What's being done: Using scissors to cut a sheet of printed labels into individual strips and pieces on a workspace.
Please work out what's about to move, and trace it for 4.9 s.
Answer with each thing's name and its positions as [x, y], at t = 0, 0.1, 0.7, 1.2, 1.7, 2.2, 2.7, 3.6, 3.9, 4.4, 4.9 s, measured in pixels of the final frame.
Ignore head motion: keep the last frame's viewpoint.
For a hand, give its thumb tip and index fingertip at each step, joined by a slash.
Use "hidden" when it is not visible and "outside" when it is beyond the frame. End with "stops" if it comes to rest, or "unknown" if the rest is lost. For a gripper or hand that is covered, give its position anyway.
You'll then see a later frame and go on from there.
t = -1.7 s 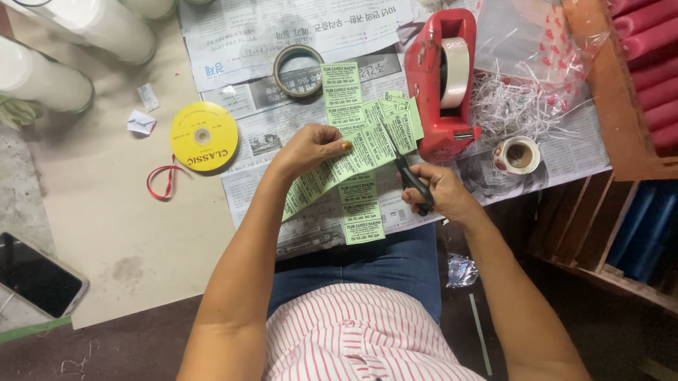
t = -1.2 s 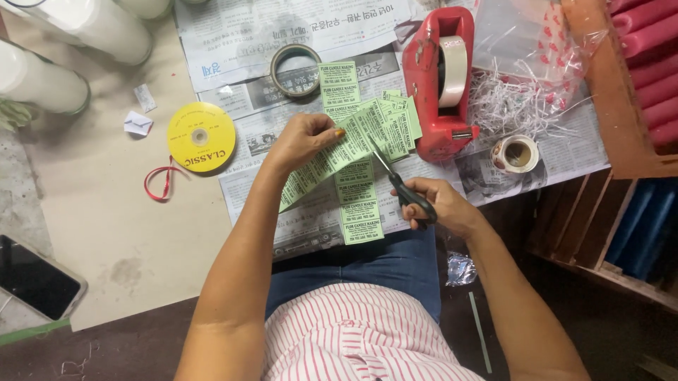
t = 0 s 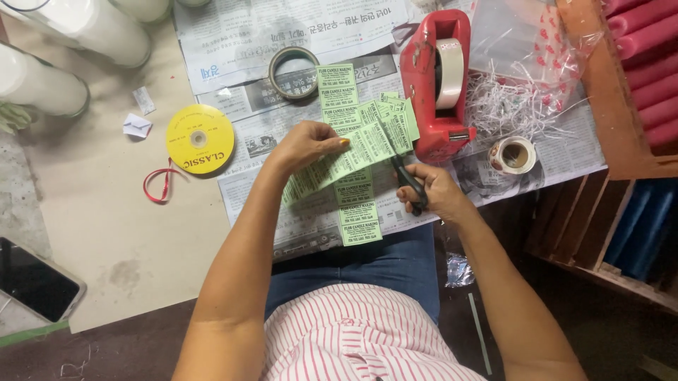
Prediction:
black-handled scissors: [400, 167] [402, 162] [395, 175] [393, 173] [398, 167] [390, 183] [384, 178] [401, 160] [392, 180] [391, 174] [396, 165]
green printed label strip: [336, 162] [335, 157] [331, 151] [334, 150] [342, 158] [332, 149] [334, 151] [342, 137] [339, 133] [345, 138] [353, 144]
left hand: [348, 146]/[340, 152] [334, 145]/[330, 149] [332, 133]/[330, 134] [336, 134]/[332, 136] [349, 142]/[347, 143] [335, 127]/[335, 127] [340, 128]/[339, 130] [326, 144]/[322, 139] [324, 142]/[320, 135] [331, 145]/[329, 124] [344, 149]/[346, 126]
right hand: [397, 194]/[396, 178] [397, 190]/[397, 174] [397, 204]/[392, 188] [392, 204]/[389, 186] [394, 196]/[393, 177] [392, 215]/[387, 199] [386, 210]/[382, 192] [393, 186]/[396, 173] [391, 209]/[388, 193] [389, 204]/[386, 185] [392, 192]/[392, 177]

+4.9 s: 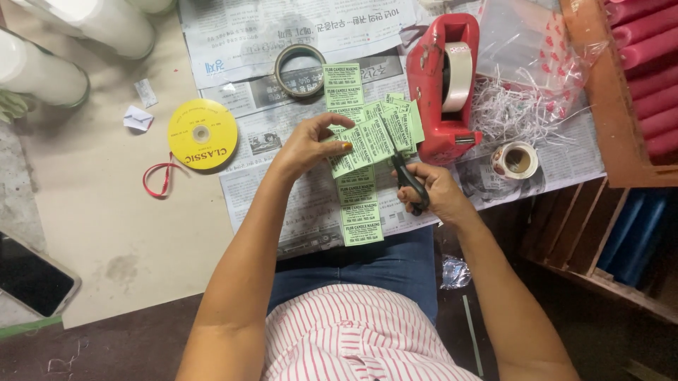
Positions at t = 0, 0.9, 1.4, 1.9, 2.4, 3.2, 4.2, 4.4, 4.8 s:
black-handled scissors: [400, 166] [388, 180] [394, 170] [397, 162] [388, 181] [393, 168] [402, 167] stops
green printed label strip: [358, 144] [353, 139] [365, 144] [363, 139] [356, 125] [371, 138] hidden hidden hidden
green printed label strip: [356, 178] [356, 178] [356, 178] [356, 178] [356, 178] [356, 178] [356, 178] [375, 159] [374, 163]
left hand: [349, 148]/[351, 126] [346, 136]/[346, 111] [362, 144]/[360, 115] [349, 148]/[345, 117] [346, 135]/[335, 102] [365, 145]/[356, 115] [349, 118]/[338, 115] [355, 122]/[327, 106] [354, 122]/[340, 113]
right hand: [396, 194]/[396, 178] [388, 209]/[383, 189] [391, 201]/[389, 184] [391, 190]/[393, 176] [383, 211]/[381, 194] [387, 200]/[387, 181] [393, 194]/[394, 169] stops

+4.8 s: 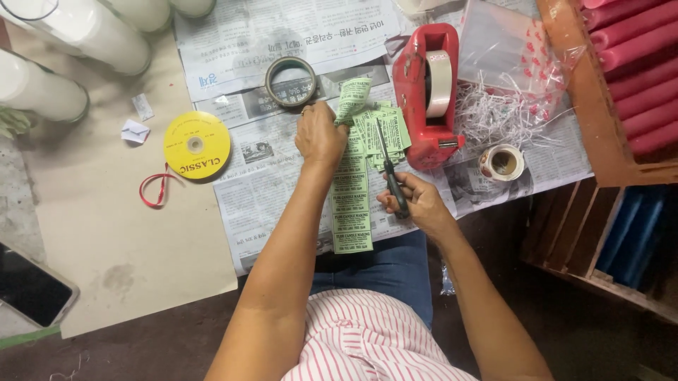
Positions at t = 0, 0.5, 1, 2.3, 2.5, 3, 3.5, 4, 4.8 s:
black-handled scissors: [390, 171] [391, 169] [391, 196] [390, 179] [390, 176] [390, 172] [395, 179] [386, 182] [391, 170]
green printed label strip: [351, 166] [315, 150] [292, 158] [309, 173] [315, 173] [320, 168] [301, 154] [311, 162] [317, 169]
left hand: [344, 129]/[330, 121] [301, 107]/[306, 98] [312, 118]/[316, 123] [335, 128]/[336, 131] [343, 132]/[343, 134] [348, 136]/[346, 140] [307, 140]/[305, 141] [327, 140]/[324, 142] [337, 145]/[335, 146]
right hand: [380, 199]/[382, 175] [381, 197]/[382, 175] [394, 223]/[387, 206] [391, 212]/[386, 191] [391, 207]/[386, 186] [388, 201]/[386, 183] [394, 206]/[393, 194] [386, 207]/[383, 194] [389, 199]/[389, 183]

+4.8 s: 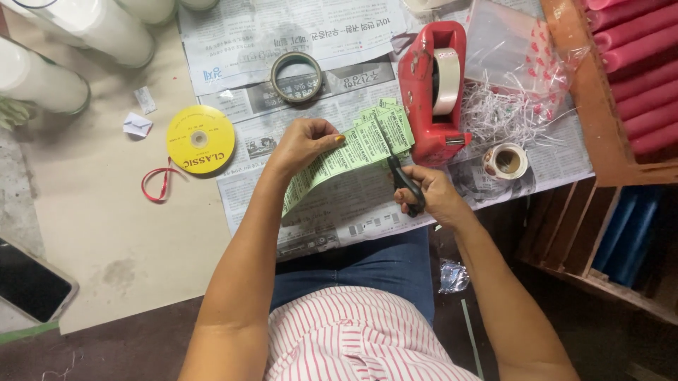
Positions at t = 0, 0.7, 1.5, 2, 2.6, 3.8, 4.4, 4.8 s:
black-handled scissors: [396, 167] [386, 181] [388, 172] [398, 163] [388, 178] [394, 167] [385, 184] [391, 188]
green printed label strip: [333, 161] [328, 155] [334, 163] [328, 156] [331, 152] [340, 162] [333, 143] [328, 136]
left hand: [343, 141]/[340, 142] [339, 129]/[338, 129] [355, 140]/[353, 140] [328, 145]/[325, 141] [332, 139]/[329, 131] [347, 146]/[346, 130] [333, 127]/[328, 111] [327, 120]/[321, 105]
right hand: [394, 196]/[393, 180] [388, 204]/[382, 194] [387, 199]/[383, 183] [392, 190]/[393, 177] [388, 205]/[384, 190] [391, 192]/[389, 182] [386, 208]/[382, 199] [394, 214]/[390, 204]

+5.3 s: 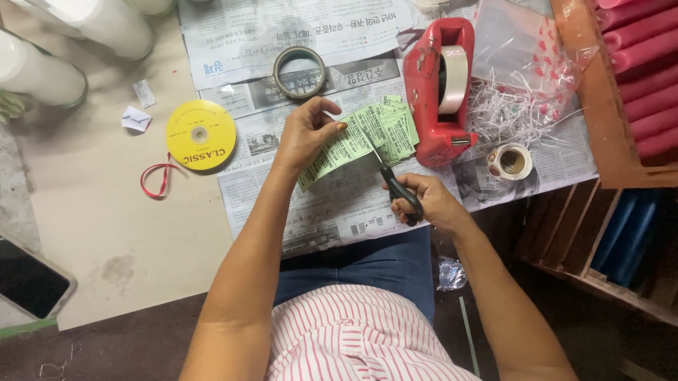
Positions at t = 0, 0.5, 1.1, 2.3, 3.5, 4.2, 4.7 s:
black-handled scissors: [389, 177] [391, 170] [401, 161] [394, 174] [383, 179] [388, 168] [396, 161]
green printed label strip: [340, 148] [345, 158] [355, 149] [352, 141] [350, 136] [358, 145] [358, 136]
left hand: [346, 128]/[342, 112] [361, 136]/[357, 117] [350, 144]/[343, 120] [335, 144]/[329, 118] [338, 134]/[330, 109] [356, 141]/[348, 114] [343, 141]/[331, 116]
right hand: [388, 207]/[386, 190] [391, 199]/[387, 183] [396, 182]/[397, 174] [393, 204]/[389, 186] [384, 207]/[381, 191] [387, 198]/[384, 181] [389, 191]/[391, 176]

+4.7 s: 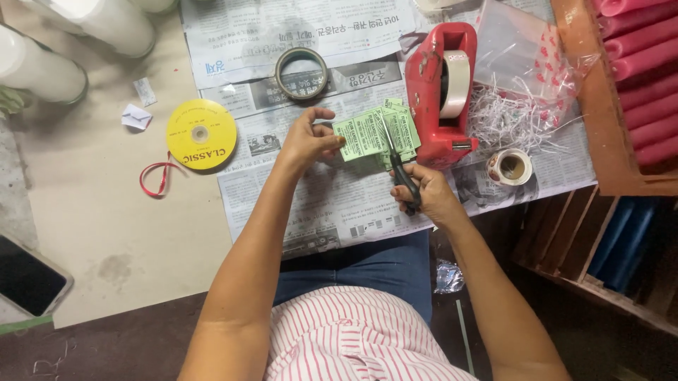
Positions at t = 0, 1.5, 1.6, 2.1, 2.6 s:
black-handled scissors: [397, 163] [391, 166] [394, 164] [407, 174] [369, 186]
green printed label strip: [360, 138] [372, 138] [375, 138] [377, 134] hidden
left hand: [344, 142]/[333, 117] [362, 143]/[353, 118] [366, 141]/[357, 117] [369, 133]/[364, 111] [333, 184]/[334, 172]
right hand: [390, 192]/[392, 178] [385, 192]/[385, 177] [386, 190]/[387, 176] [391, 204]/[401, 179] [363, 219]/[370, 192]

